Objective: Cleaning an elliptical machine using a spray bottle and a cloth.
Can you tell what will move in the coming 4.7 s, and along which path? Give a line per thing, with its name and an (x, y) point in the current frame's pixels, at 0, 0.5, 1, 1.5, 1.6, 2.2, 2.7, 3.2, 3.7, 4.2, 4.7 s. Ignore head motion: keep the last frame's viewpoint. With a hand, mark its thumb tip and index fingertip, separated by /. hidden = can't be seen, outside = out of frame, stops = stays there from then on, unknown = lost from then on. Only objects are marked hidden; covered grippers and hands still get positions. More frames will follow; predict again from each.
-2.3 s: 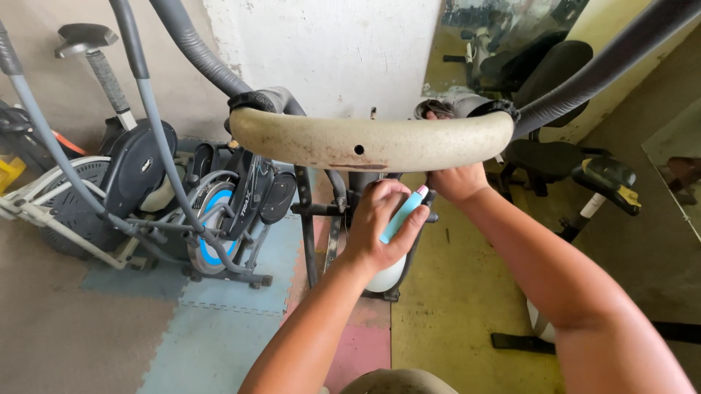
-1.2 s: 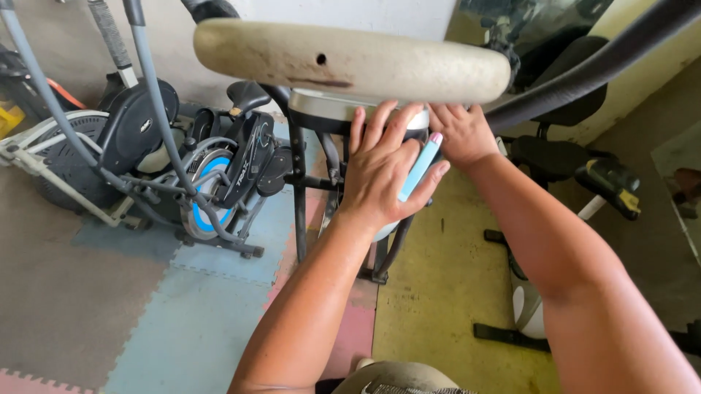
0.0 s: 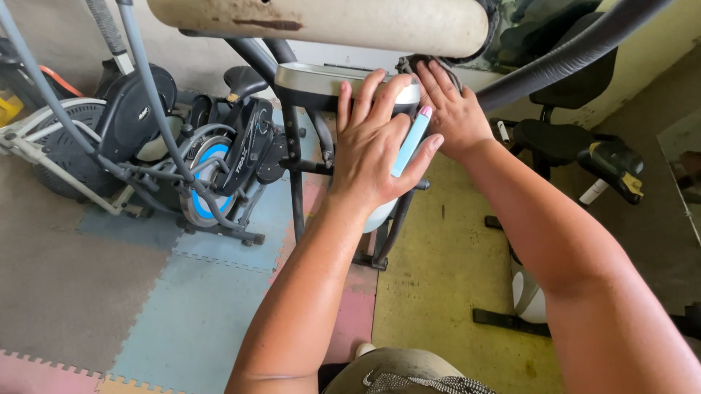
white spray bottle with blue and pink trigger head: (389, 188) (393, 192) (411, 190) (391, 191) (405, 194) (418, 186) (381, 193) (326, 179) (238, 154) (216, 131) (234, 151)
gray cleaning cloth: (429, 68) (426, 65) (505, 98) (513, 114) (543, 95) (449, 44) (472, 69) (557, 89) (423, 120) (461, 54) (485, 59)
left hand: (436, 139)/(412, 127) (441, 133)/(408, 129) (450, 155)/(450, 135) (429, 154)/(439, 134) (440, 151)/(449, 134) (453, 142)/(470, 126) (414, 159)/(429, 134) (368, 159)/(382, 140) (270, 132)/(293, 118) (237, 83)/(258, 80) (236, 104)/(263, 82)
right hand: (423, 120)/(415, 77) (418, 103)/(412, 70) (489, 121)/(492, 95) (529, 109)/(514, 96) (518, 101)/(515, 85) (437, 51)/(467, 19) (443, 63)/(491, 28) (488, 67)/(523, 58) (417, 94)/(433, 76) (457, 53)/(489, 7) (434, 64)/(466, 27)

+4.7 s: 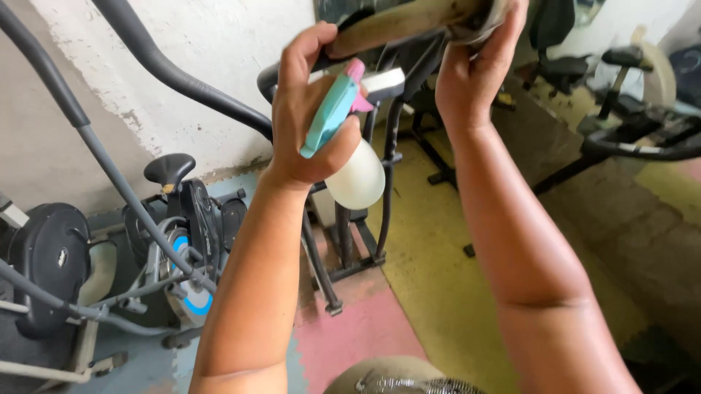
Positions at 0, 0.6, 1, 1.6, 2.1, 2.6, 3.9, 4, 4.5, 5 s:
white spray bottle with blue and pink trigger head: (350, 156) (352, 182) (350, 197) (299, 213) (212, 229) (226, 239) (309, 243) (300, 251) (271, 252) (232, 246)
gray cleaning cloth: (482, 22) (432, 26) (418, 53) (423, 40) (306, 71) (428, 134) (324, 96) (309, 114) (375, 152) (309, 129)
left hand: (345, 116)/(360, 91) (360, 131)/(370, 107) (361, 144)/(373, 116) (305, 157)/(324, 145) (217, 181)/(232, 171) (247, 194)/(259, 187) (323, 202)/(324, 189) (316, 210)/(319, 197) (285, 220)/(289, 204) (250, 216)/(256, 205)
right hand: (437, 44)/(468, 6) (421, 65)/(422, 30) (430, 86)/(424, 39) (415, 80)/(424, 19) (283, 104)/(266, 55) (422, 130)/(425, 105) (304, 133)/(294, 106) (301, 152)/(291, 134) (367, 166)/(369, 154) (312, 144)/(323, 124)

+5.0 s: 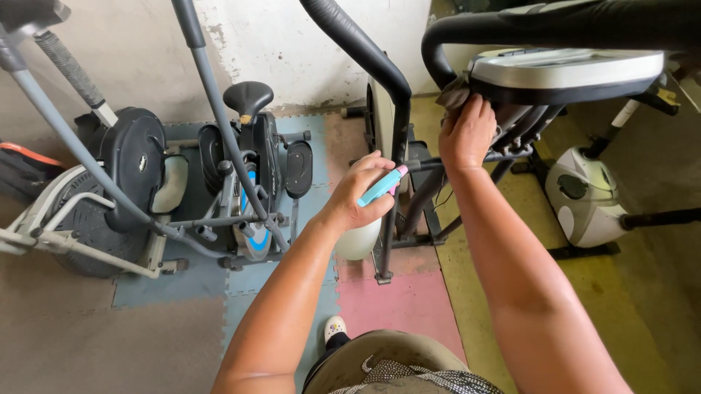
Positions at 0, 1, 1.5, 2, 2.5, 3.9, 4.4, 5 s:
white spray bottle with blue and pink trigger head: (361, 223) (376, 241) (393, 232) (403, 233) (407, 237) (388, 227) (391, 236) (409, 247)
gray cleaning cloth: (456, 96) (409, 162) (416, 163) (424, 169) (421, 162) (416, 167) (406, 169) (422, 174)
left hand: (387, 195)/(395, 183) (395, 223)/(398, 213) (406, 207)/(405, 198) (413, 206)/(411, 196) (417, 208)/(414, 196) (403, 198)/(401, 190) (404, 206)/(402, 198) (417, 213)/(412, 203)
right hand: (452, 116)/(475, 95) (410, 177)/(418, 157) (408, 184)/(414, 153) (414, 181)/(416, 152) (407, 185)/(409, 155) (402, 186)/(407, 168) (398, 177)/(399, 161) (412, 191)/(411, 166)

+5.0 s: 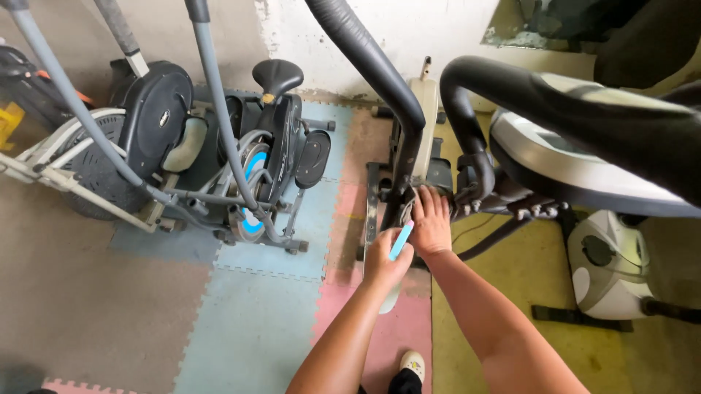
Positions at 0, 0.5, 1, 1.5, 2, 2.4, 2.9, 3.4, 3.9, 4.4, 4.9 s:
white spray bottle with blue and pink trigger head: (390, 277) (447, 283) (478, 293) (478, 288) (471, 295) (453, 288) (460, 282) (446, 276) (373, 275) (350, 252) (366, 214)
gray cleaning cloth: (425, 201) (506, 260) (512, 210) (515, 213) (515, 210) (499, 267) (534, 197) (537, 187) (427, 236) (402, 143) (407, 132)
left hand: (407, 244)/(404, 232) (466, 255)/(460, 242) (501, 262)/(493, 251) (498, 257)/(491, 243) (492, 263)/(485, 251) (477, 254)/(469, 240) (488, 245)/(483, 232) (473, 241)/(468, 225) (391, 240)/(390, 230) (369, 219)/(370, 206) (384, 181)/(383, 169)
right hand: (411, 217)/(415, 191) (506, 256)/(505, 253) (491, 224)/(500, 196) (492, 232)/(507, 204) (507, 223)/(507, 204) (525, 250)/(511, 248) (500, 217)/(539, 194) (508, 219)/(523, 187) (440, 225)/(431, 218) (396, 142)/(417, 132) (395, 132)/(403, 125)

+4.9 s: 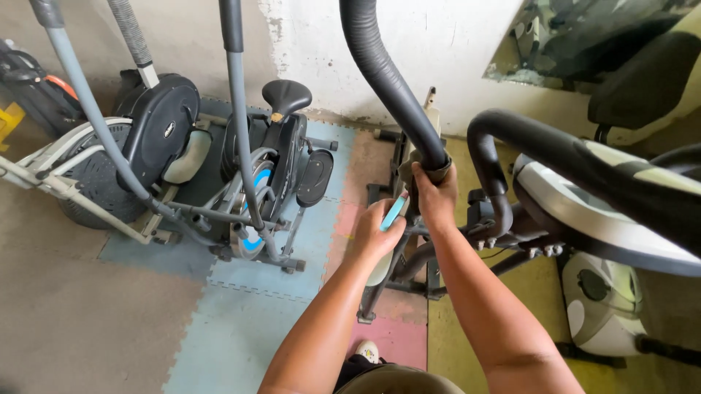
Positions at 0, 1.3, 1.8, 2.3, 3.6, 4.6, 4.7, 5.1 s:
white spray bottle with blue and pink trigger head: (380, 250) (327, 202) (326, 185) (337, 187) (345, 196) (340, 194) (339, 193) (334, 191)
gray cleaning cloth: (425, 169) (380, 230) (389, 83) (417, 130) (382, 82) (412, 120) (417, 117) (413, 124)
left hand: (400, 217)/(399, 204) (352, 172)/(357, 160) (351, 154)/(355, 147) (359, 158)/(362, 142) (365, 166)/(370, 151) (364, 164)/(367, 153) (363, 165)/(367, 153) (357, 160)/(364, 146)
right hand: (413, 168)/(421, 161) (396, 217)/(397, 206) (376, 105)/(406, 64) (404, 139)/(431, 111) (370, 73)/(389, 65) (394, 121)/(421, 102) (400, 120)/(422, 110) (398, 128)/(428, 103)

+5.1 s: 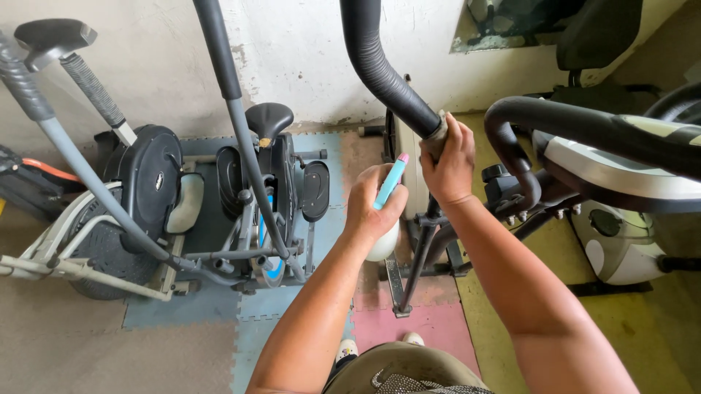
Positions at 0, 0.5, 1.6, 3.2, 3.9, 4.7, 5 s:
white spray bottle with blue and pink trigger head: (381, 222) (361, 213) (301, 209) (294, 185) (230, 148) (242, 143) (255, 141)
gray cleaning cloth: (437, 138) (382, 92) (357, 46) (383, 103) (364, 11) outside outside
left hand: (397, 187)/(398, 172) (372, 179)/(374, 163) (315, 174)/(321, 158) (309, 146)/(315, 132) (248, 110)/(261, 96) (255, 106)/(271, 92) (266, 104)/(279, 93)
right hand: (421, 144)/(448, 115) (368, 79)/(381, 68) (328, 38)/(371, 19) (366, 107)/(389, 82) outside outside outside

